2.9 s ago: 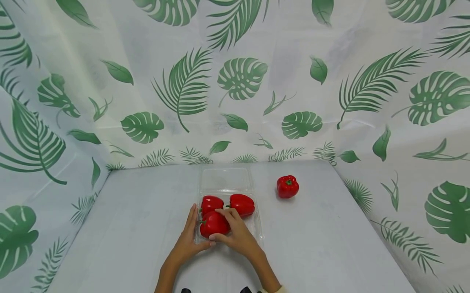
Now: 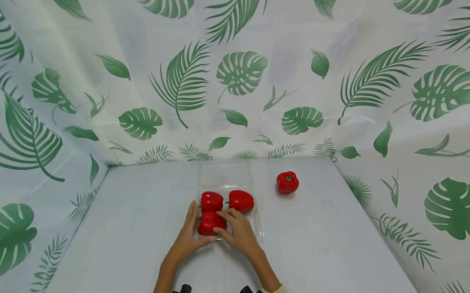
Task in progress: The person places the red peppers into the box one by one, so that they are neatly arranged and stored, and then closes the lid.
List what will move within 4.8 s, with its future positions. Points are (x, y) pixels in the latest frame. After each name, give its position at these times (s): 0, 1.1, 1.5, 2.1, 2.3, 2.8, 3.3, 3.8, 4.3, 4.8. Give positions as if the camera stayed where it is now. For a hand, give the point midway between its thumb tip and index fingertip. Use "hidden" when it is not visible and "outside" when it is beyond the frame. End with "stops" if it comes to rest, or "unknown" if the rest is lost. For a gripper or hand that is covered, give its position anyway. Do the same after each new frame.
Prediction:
right hand: (224, 221) (224, 220) (230, 217) (249, 206) (257, 201) (288, 188) (291, 186) (293, 187) (296, 190) (292, 189)

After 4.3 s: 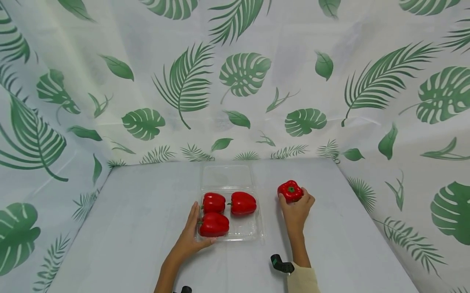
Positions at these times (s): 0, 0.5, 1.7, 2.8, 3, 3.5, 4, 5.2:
red bell pepper: (290, 192) (287, 194) (275, 194) (250, 216) (248, 220) (246, 223) stops
right hand: (299, 192) (295, 191) (285, 191) (254, 215) (251, 219) (248, 222) stops

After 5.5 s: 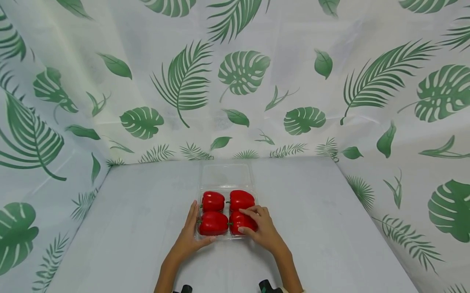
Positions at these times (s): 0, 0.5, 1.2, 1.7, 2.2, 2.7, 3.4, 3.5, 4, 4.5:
right hand: (247, 219) (249, 221) (248, 219) (248, 220) (249, 220) (251, 217) (265, 194) (268, 189) (269, 181) (263, 180)

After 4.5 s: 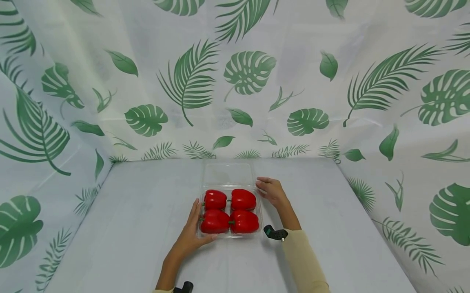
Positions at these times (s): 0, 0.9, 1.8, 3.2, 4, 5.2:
clear plastic box lid: (228, 173) (229, 161) (230, 186) (230, 210) stops
right hand: (265, 180) (266, 179) (270, 186) (274, 208) (272, 236) (273, 227)

